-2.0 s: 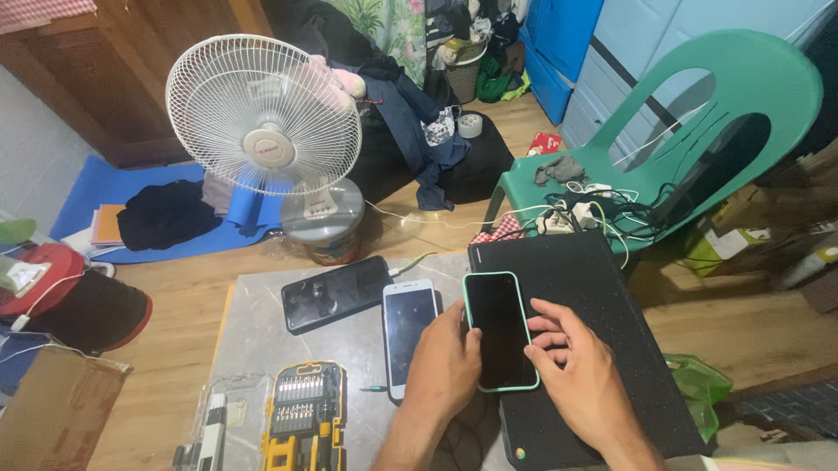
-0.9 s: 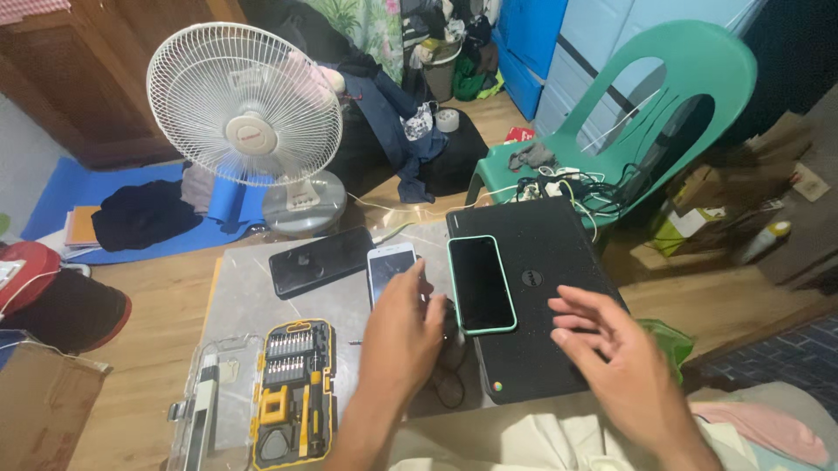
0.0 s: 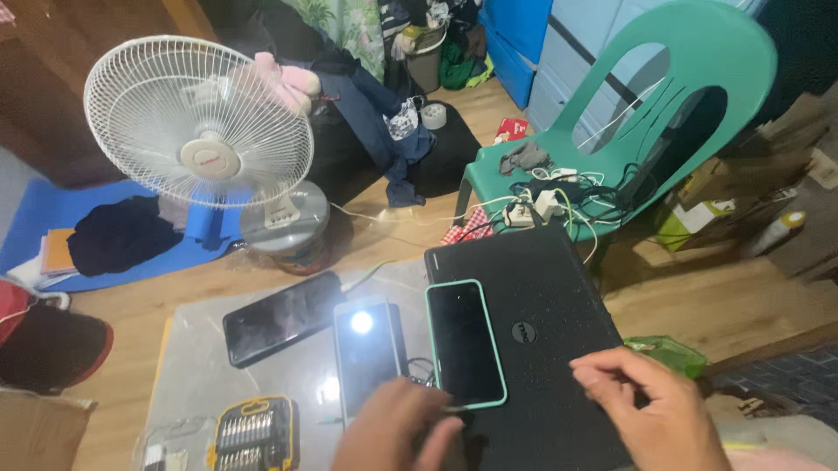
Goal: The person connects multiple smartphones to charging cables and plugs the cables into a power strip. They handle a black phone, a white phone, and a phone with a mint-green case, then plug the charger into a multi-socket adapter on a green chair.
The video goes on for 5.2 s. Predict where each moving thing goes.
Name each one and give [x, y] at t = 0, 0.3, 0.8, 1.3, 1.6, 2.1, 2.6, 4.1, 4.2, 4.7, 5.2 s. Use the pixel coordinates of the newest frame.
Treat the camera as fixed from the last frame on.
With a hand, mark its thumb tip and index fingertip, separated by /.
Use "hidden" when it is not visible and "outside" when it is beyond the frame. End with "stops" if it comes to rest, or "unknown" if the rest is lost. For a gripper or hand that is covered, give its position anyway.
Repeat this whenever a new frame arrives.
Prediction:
left hand: [453, 425]/[440, 401] [433, 422]/[436, 394] [375, 418]/[334, 430] [422, 393]/[430, 354] [425, 352]/[464, 292] [449, 265]/[471, 236] [469, 257]/[478, 240] [512, 245]/[508, 249] [504, 247]/[501, 255] [499, 215]/[499, 219] [504, 220]/[503, 229]
right hand: [582, 373]/[579, 365] [589, 368]/[587, 364] [581, 375]/[607, 377] [584, 364]/[586, 341] [585, 336]/[590, 320] [547, 287]/[548, 278] [506, 260]/[509, 256] [618, 311]/[607, 309] [614, 301]/[603, 298] [589, 202]/[587, 212] [567, 189]/[569, 188]

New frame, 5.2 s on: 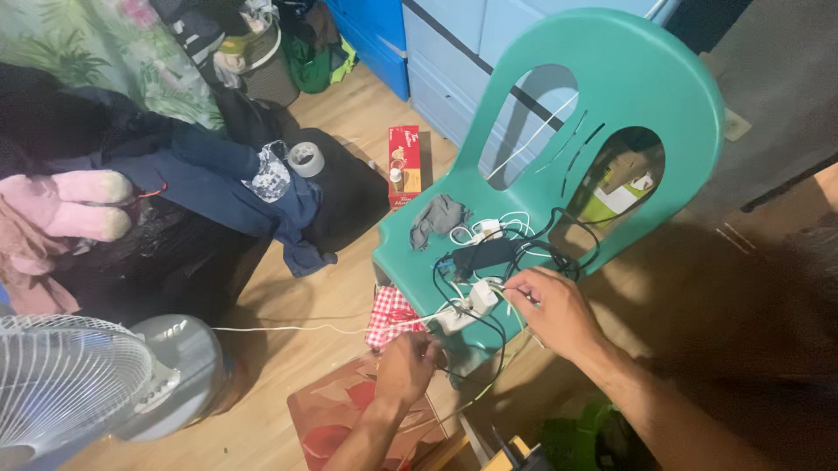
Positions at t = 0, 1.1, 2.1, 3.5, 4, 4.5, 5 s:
white charger adapter: [483, 297] [477, 306] [474, 312] [497, 301] [503, 299] [492, 294] [493, 302]
left hand: [437, 340]/[438, 348] [444, 344]/[438, 332] [450, 349]/[435, 320] stops
right hand: [509, 293]/[511, 288] [482, 314]/[478, 294] [474, 327]/[462, 302] [501, 313]/[487, 290] [508, 308]/[494, 289] [503, 303]/[488, 284] [494, 322]/[486, 285]

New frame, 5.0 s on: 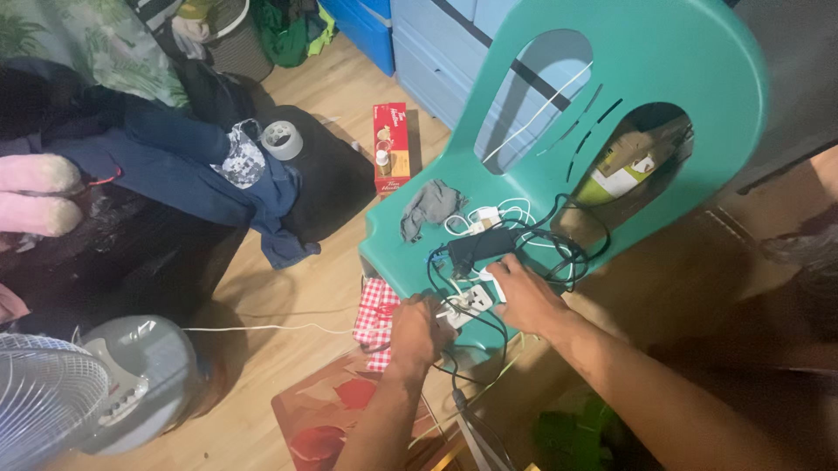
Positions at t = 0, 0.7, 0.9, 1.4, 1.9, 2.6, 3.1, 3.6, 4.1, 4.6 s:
white charger adapter: [496, 287] [494, 293] [494, 293] [482, 297] [497, 292] hidden hidden hidden hidden hidden
white power strip: [466, 306] [466, 304] [467, 304] [459, 308] [466, 306] [450, 316] [451, 316] [453, 316] [456, 315] [461, 312]
right hand: [499, 309]/[490, 269] [487, 322]/[486, 270] [484, 316]/[483, 265] [478, 305]/[470, 286] [495, 307]/[498, 286] [455, 317]/[452, 305] [454, 317]/[450, 308] [456, 317]/[456, 312] [457, 310]/[460, 306] [472, 307]/[475, 303]

